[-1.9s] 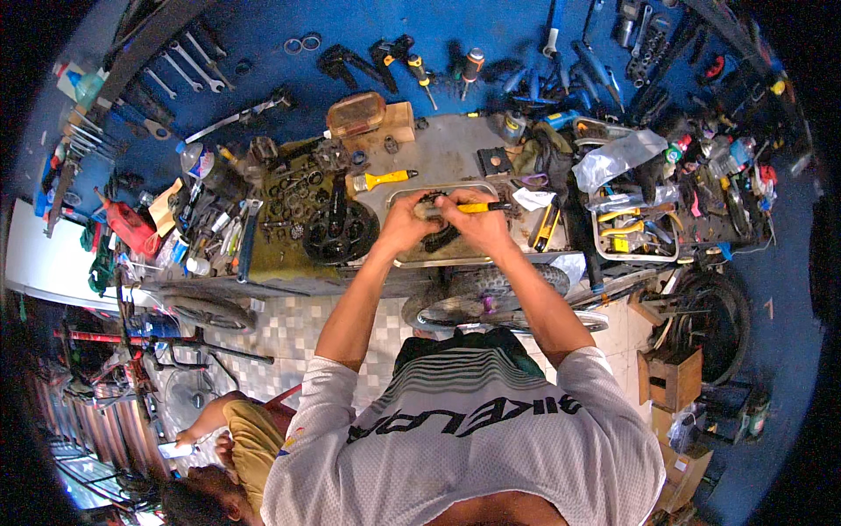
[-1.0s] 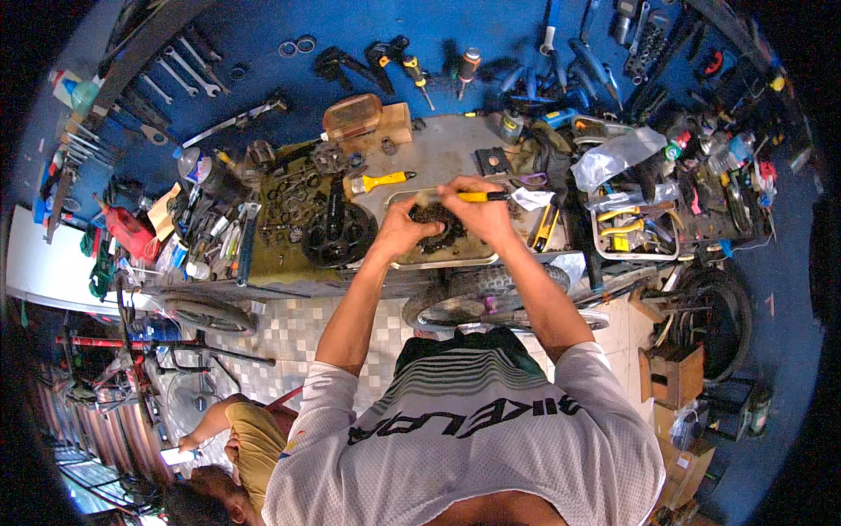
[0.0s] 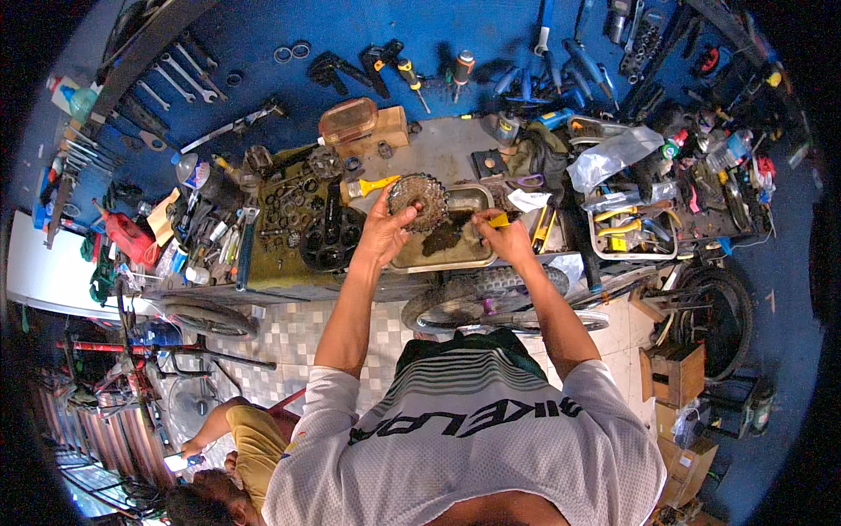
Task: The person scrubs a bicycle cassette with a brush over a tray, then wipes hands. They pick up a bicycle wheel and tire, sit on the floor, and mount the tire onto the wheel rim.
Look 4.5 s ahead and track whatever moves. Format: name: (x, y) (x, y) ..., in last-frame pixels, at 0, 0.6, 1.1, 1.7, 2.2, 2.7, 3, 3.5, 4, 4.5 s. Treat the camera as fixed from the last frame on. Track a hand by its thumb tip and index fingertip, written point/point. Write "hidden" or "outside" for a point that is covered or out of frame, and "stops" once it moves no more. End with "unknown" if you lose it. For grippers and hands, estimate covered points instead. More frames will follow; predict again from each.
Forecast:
bicycle cassette: (418, 203) (412, 208) (412, 215) (409, 213) (416, 213) (418, 205) (414, 197) (416, 186) (411, 127) (416, 168)
yellow-handled brush: (491, 222) (477, 238) (479, 214) (463, 206) (470, 204) (482, 202) (485, 201) (493, 231) (515, 237) (525, 244)
left hand: (415, 212)/(401, 181) (396, 196)/(402, 191) (422, 229)/(413, 203) (420, 224)/(412, 200) (428, 221)/(420, 195) (431, 218)/(422, 189) (424, 210)/(410, 179) (417, 198)/(406, 168) (426, 160)/(411, 108) (439, 194)/(426, 157)
right hand: (475, 222)/(483, 221) (463, 246)/(475, 218) (458, 213)/(461, 210) (442, 209)/(445, 201) (453, 202)/(456, 195) (461, 197)/(464, 195) (463, 199)/(467, 201) (480, 228)/(484, 224) (500, 231)/(502, 228) (509, 236)/(512, 235)

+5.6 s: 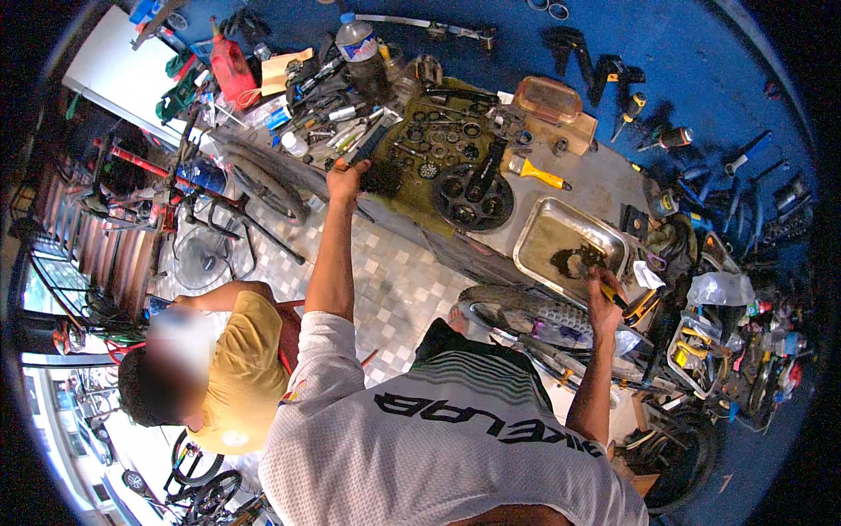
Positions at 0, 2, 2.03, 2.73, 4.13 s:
yellow-handled brush: (607, 288) (568, 279) (575, 278) stops
black cloth: (679, 250) (722, 261) (730, 266) (657, 267) (728, 246)
left hand: (368, 161)/(359, 165) (585, 271)/(586, 266) (596, 269)/(597, 266) (655, 250)/(655, 243) (578, 308)/(595, 322)
right hand: (594, 274)/(594, 278) (766, 246)/(758, 239) (770, 249)/(762, 241) (645, 289)/(687, 268) (714, 250)/(735, 241)

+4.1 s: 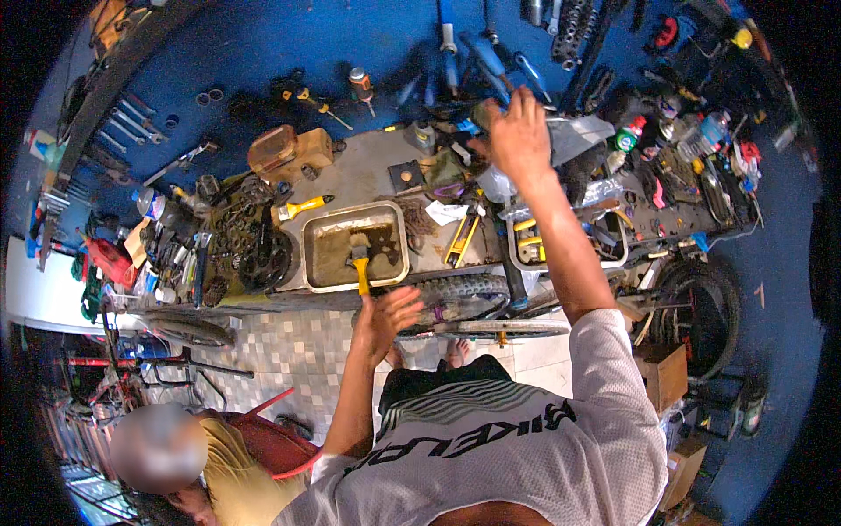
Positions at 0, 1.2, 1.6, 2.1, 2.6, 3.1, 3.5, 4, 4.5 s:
olive green rag: (444, 174) (487, 148) (421, 295) (423, 342) (566, 359) (562, 410) (404, 426) (377, 422) (434, 337)
left hand: (359, 294)/(409, 290) (334, 323)/(359, 312) (333, 331)/(361, 287) (403, 289)/(420, 250) (532, 323)/(539, 311) (550, 386)/(539, 385) (374, 412)/(382, 417) (338, 413)/(358, 405) (343, 418)/(419, 378)
right hand: (470, 134)/(486, 104) (492, 99)/(495, 102) (437, 207)/(429, 203) (433, 374)/(441, 302) (547, 404)/(571, 350) (578, 381)/(578, 379) (519, 406)/(518, 401) (414, 373)/(407, 326) (435, 315)/(418, 320)

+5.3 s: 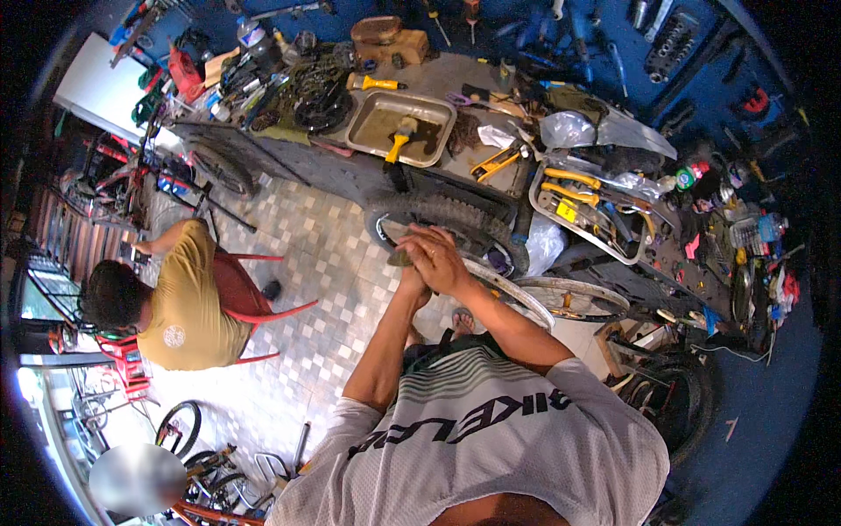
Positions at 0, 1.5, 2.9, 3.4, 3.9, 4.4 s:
orange bicycle frame with handlebar: (217, 514) (217, 514) (217, 514) (209, 518) (214, 517) outside
left hand: (425, 253)/(432, 249) (354, 263)/(401, 248) (214, 484)/(212, 484) (149, 474)/(160, 483) (165, 490)/(167, 495) (149, 502)/(156, 511)
right hand: (409, 254)/(404, 241) (405, 232)/(404, 232) (207, 423)/(198, 411) (161, 423)/(158, 416) (152, 423)/(152, 418) (152, 454)/(152, 454)

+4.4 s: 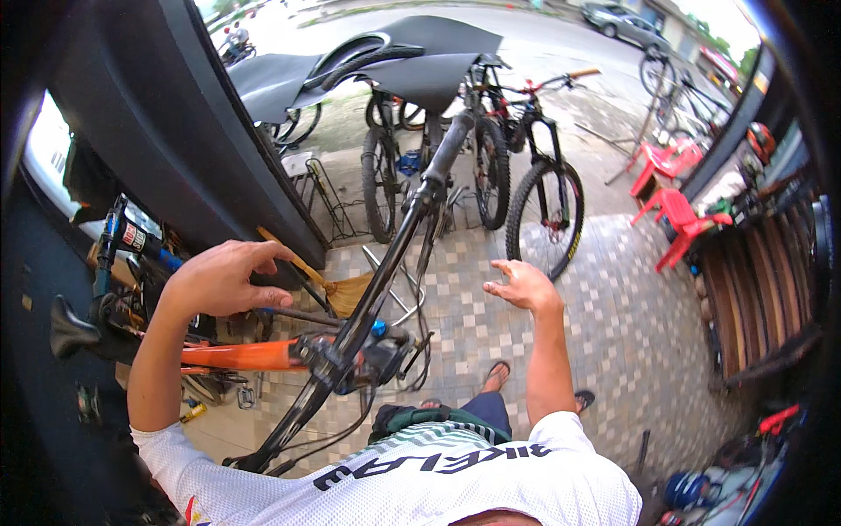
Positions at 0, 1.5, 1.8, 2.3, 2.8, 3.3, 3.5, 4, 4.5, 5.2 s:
black knobby bicycle tire: (348, 53) (348, 43) (345, 53) (348, 60) (343, 39) (323, 40) (311, 50) (311, 59) (291, 21) (331, 44)
left hand: (289, 304)/(285, 257) (330, 157)/(295, 184) (333, 139)/(309, 156) (370, 181)/(361, 205) (348, 184)/(334, 198) (355, 134)/(344, 142) (361, 145)/(357, 152) (390, 155)/(393, 162) (352, 113)/(347, 120) (333, 140)/(322, 149)
right hand: (487, 286)/(496, 263) (351, 56)/(352, 54) (360, 64)/(355, 57) (363, 75)/(355, 69) (353, 39)/(342, 32) (339, 28)/(323, 25) (329, 31)/(320, 26) (334, 49)/(322, 37) outside outside

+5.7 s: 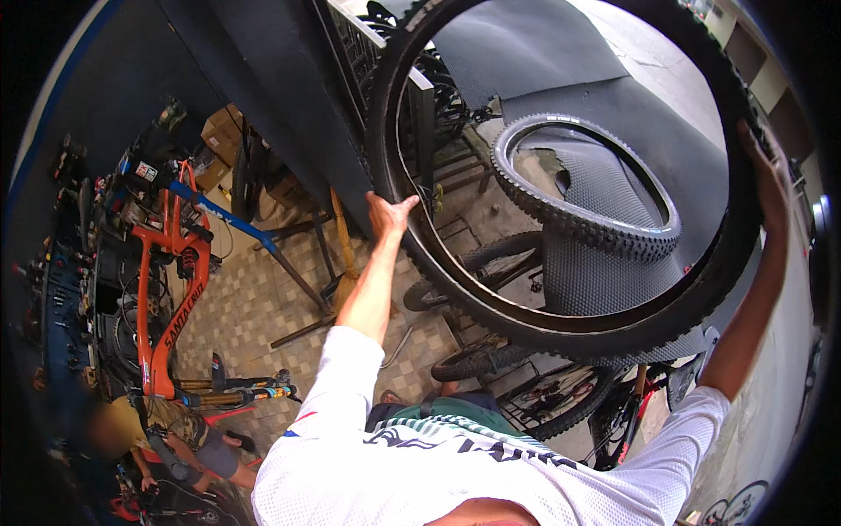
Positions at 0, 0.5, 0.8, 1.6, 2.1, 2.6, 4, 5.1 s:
black knobby bicycle tire: (565, 164) (555, 229) (557, 228) (468, 223) (274, 371) (222, 376) (253, 286) (253, 286)
left hand: (411, 198)/(369, 191) (385, 178)/(377, 165) (406, 181)/(396, 160) (342, 265)/(326, 264) (288, 372)/(286, 347) (285, 429)/(289, 419) (309, 491)/(309, 488) (373, 367)/(359, 351)
right hand: (740, 125)/(746, 124) (679, 215)/(700, 204) (666, 208)/(689, 196) (595, 209)/(615, 174) (311, 338)/(322, 310) (244, 340)/(260, 312) (306, 354)/(309, 346) (568, 207)/(569, 186)

